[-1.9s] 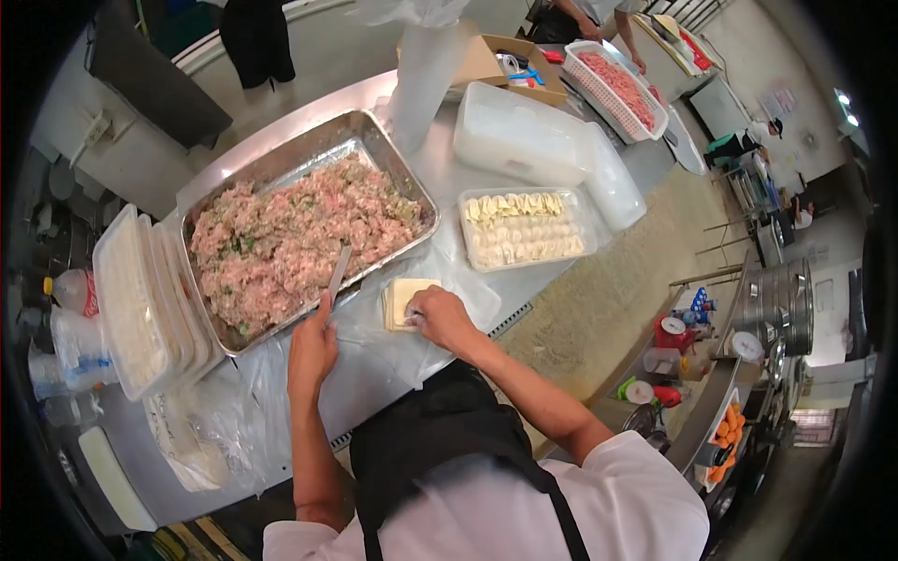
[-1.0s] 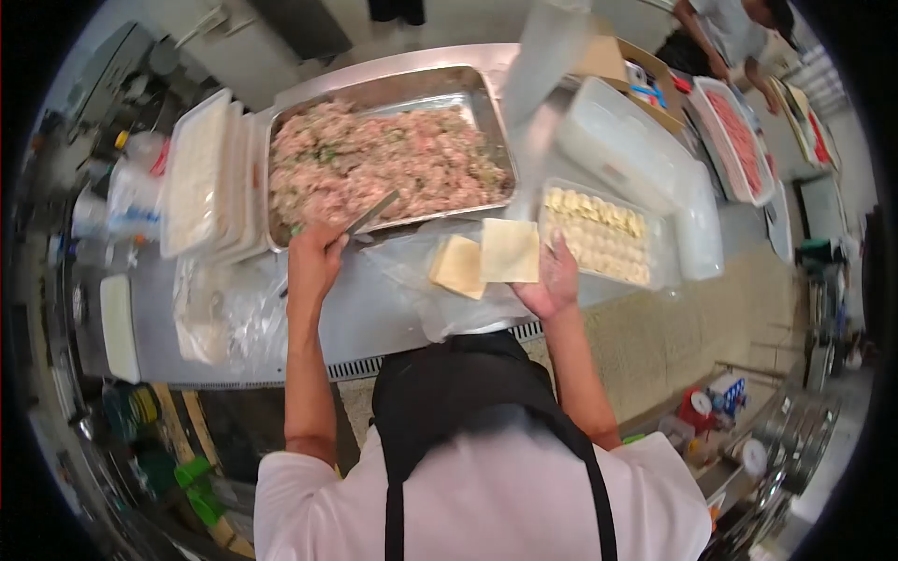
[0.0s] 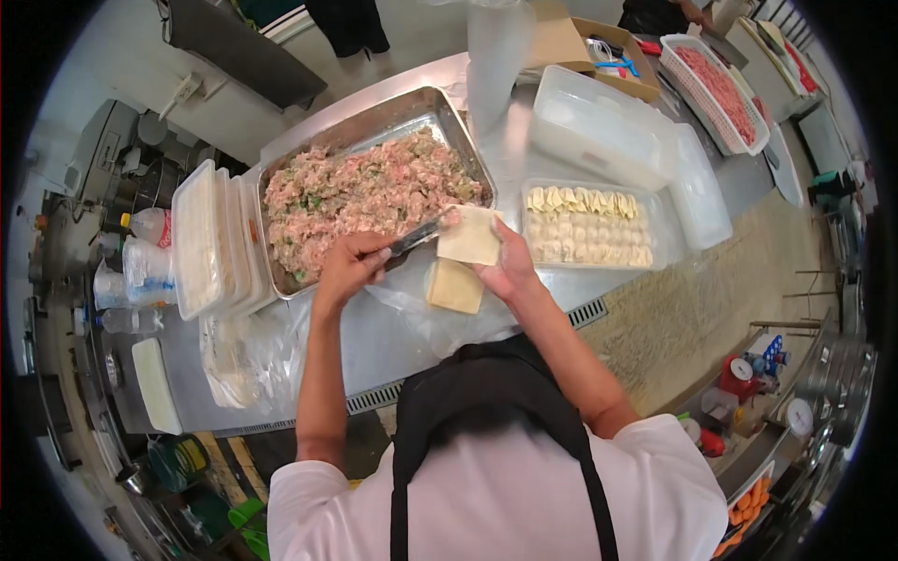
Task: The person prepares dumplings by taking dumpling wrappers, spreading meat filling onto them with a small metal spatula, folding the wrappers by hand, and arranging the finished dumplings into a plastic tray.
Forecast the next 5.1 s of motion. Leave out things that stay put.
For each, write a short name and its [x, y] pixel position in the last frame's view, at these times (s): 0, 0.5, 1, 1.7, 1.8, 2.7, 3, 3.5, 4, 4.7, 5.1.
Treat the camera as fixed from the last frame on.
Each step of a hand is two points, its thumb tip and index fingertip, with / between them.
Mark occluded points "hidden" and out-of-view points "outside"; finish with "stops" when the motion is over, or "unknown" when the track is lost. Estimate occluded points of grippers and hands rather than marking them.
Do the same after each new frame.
small metal spatula: [407, 244] [442, 254] [453, 236] [430, 245] [428, 244] [401, 252] [392, 252] [390, 253] [390, 255] [382, 259] [378, 259]
square yellow dumpling wrapper: [469, 234] [477, 223] [482, 206] [650, 210] [656, 210] [644, 207] [648, 205] [640, 204] [632, 203] stops
left hand: [390, 261]/[400, 246] [410, 285]/[425, 264] [424, 276]/[436, 249] [401, 287]/[408, 259] [401, 288]/[407, 260] [381, 297]/[382, 268] [375, 298]/[375, 270] [373, 298]/[373, 272] [373, 300]/[372, 274] [368, 304]/[366, 276] [366, 304]/[363, 278]
right hand: [494, 216]/[468, 209] [497, 208]/[473, 200] [506, 242]/[490, 199] [654, 190]/[643, 214] [658, 189]/[651, 205] [642, 208]/[645, 199] [655, 201]/[651, 193] [647, 212]/[639, 195] [640, 219]/[629, 192] [598, 220]/[582, 188] [578, 215]/[559, 186]

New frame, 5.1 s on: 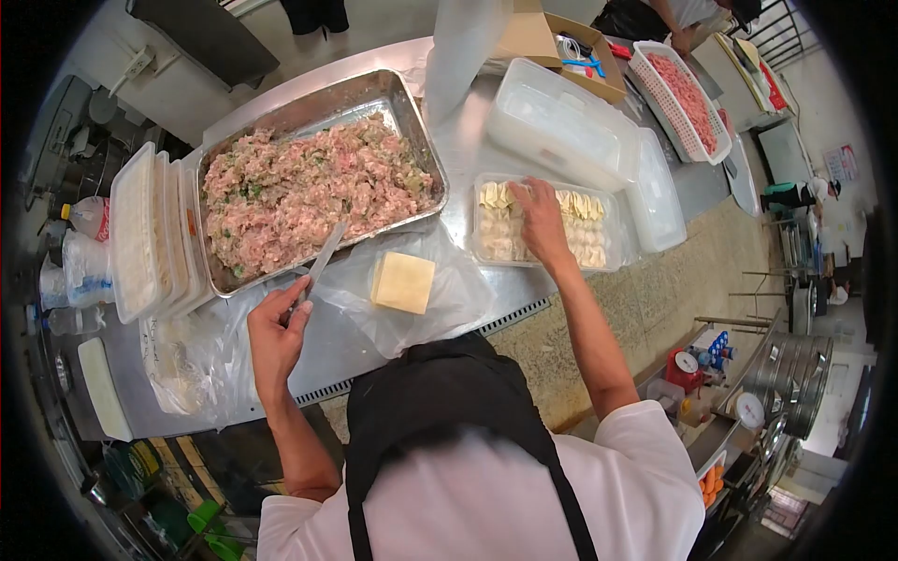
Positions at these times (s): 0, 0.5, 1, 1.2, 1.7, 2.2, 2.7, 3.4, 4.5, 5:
small metal spatula: [321, 258] [313, 260] [315, 265] [317, 260] [308, 239] [329, 245] [365, 259] [320, 247] [395, 246] [361, 228]
square yellow dumpling wrapper: [404, 282] [404, 282] [404, 282] [404, 282] [395, 277] [438, 249] [423, 222] [451, 217] [430, 212] [595, 215]
left hand: [308, 308]/[305, 279] [302, 309]/[299, 281] [306, 308]/[300, 277] [309, 300]/[307, 271] [283, 257]/[292, 242] [309, 252]/[325, 236] [332, 294]/[345, 269] [293, 258]/[308, 243] [363, 283]/[376, 260] [329, 274]/[338, 246]
right hand: [533, 214]/[515, 184] [591, 213]/[597, 186] [581, 207]/[587, 189] [423, 282]/[420, 270] [394, 291]/[398, 282] [473, 224]/[439, 222] [445, 206]/[422, 200] [473, 203]/[451, 193] [440, 240]/[430, 207] [579, 193]/[570, 205]

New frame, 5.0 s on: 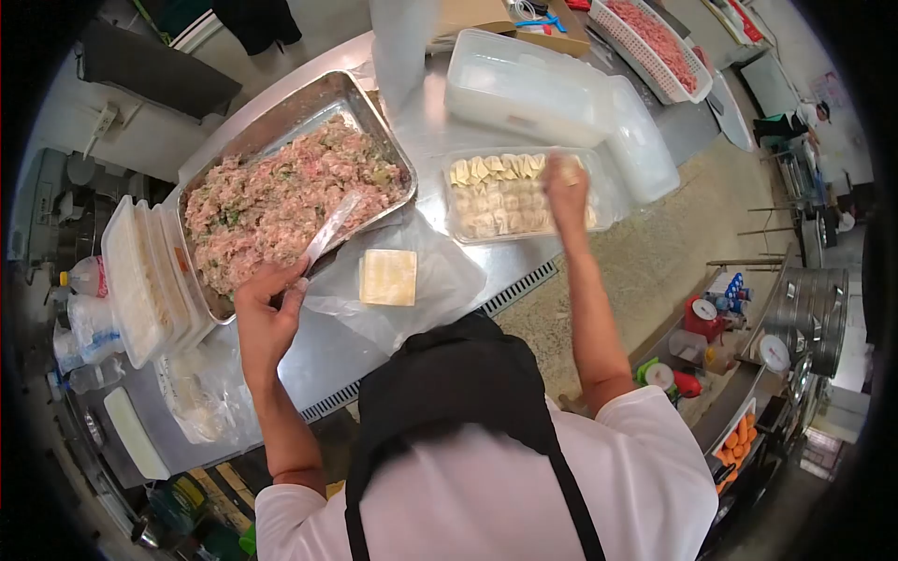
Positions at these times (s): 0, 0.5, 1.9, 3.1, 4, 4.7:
small metal spatula: [324, 236] [326, 244] [275, 257] [339, 239] [368, 258] [321, 245]
square yellow dumpling wrapper: [568, 174] [591, 162] [587, 167] stops
square yellow dumpling wrapper: [389, 276] [389, 276] [378, 276] [400, 220] [401, 224] [479, 178]
left hand: [302, 286]/[304, 258] [304, 294]/[303, 266] [257, 277]/[263, 261] [324, 268]/[332, 249] [339, 291]/[350, 268] [306, 295]/[304, 267]
right hand: [547, 154]/[542, 169] [591, 160]/[596, 149] [376, 282]/[377, 275] [423, 197]/[394, 195] [392, 237]/[386, 199] [469, 180]/[479, 172]

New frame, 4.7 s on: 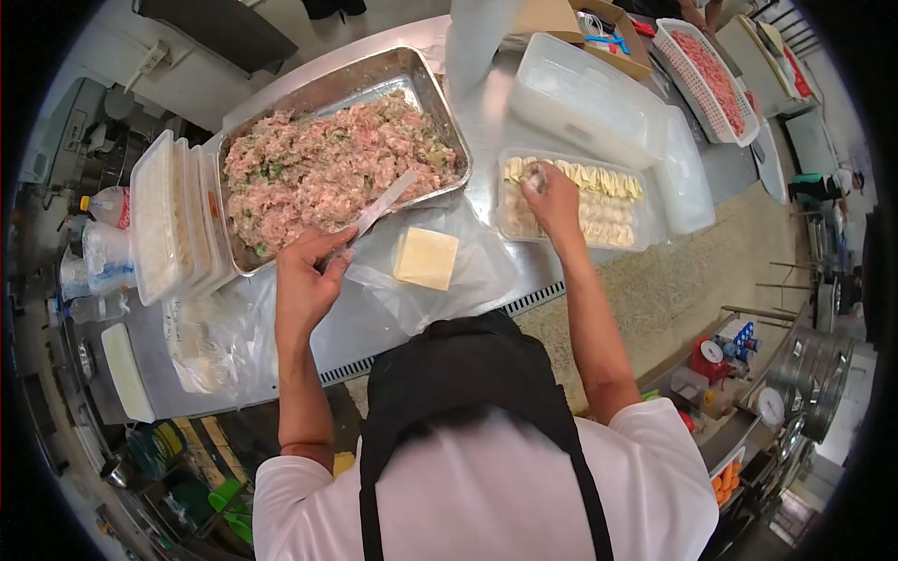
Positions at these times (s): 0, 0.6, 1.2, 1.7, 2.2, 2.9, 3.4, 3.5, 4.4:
small metal spatula: [375, 210] [350, 217] [321, 228] [376, 203] [376, 199] [422, 209] [423, 230] [407, 221] [355, 206]
square yellow dumpling wrapper: [533, 178] [522, 179] [515, 183] stops
square yellow dumpling wrapper: [427, 258] [427, 258] [413, 254] [486, 211] [492, 204] [468, 179] [454, 204] [471, 210] [519, 198]
left hand: [349, 257]/[352, 229] [331, 263]/[330, 236] [309, 234]/[322, 218] [354, 214]/[370, 198] [360, 207]/[375, 192] [393, 239]/[401, 224] [390, 256]/[405, 237] [373, 252]/[387, 230] [332, 251]/[334, 224]
right hand: [525, 177]/[535, 172] [503, 190]/[517, 175] [419, 260]/[424, 254] [521, 192]/[491, 186] [517, 191]/[497, 181] [485, 167]/[464, 155] [447, 213]/[447, 185] [452, 203]/[453, 192] [515, 206]/[534, 186]

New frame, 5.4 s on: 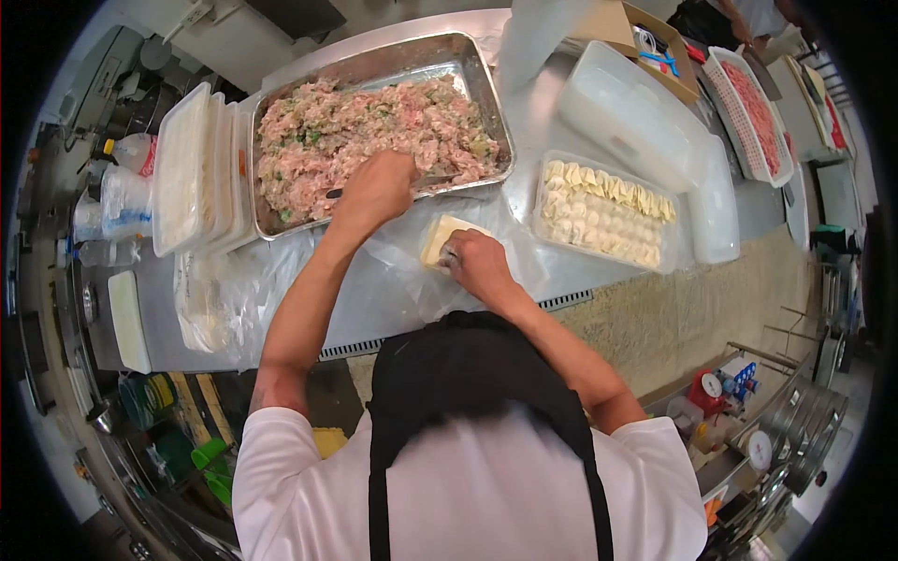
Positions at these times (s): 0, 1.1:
small metal spatula: [421, 180] [461, 185]
square yellow dumpling wrapper: [452, 241] [509, 191]
left hand: [402, 181]/[407, 178] [430, 205]/[446, 188]
right hand: [447, 261]/[452, 256] [540, 184]/[511, 165]

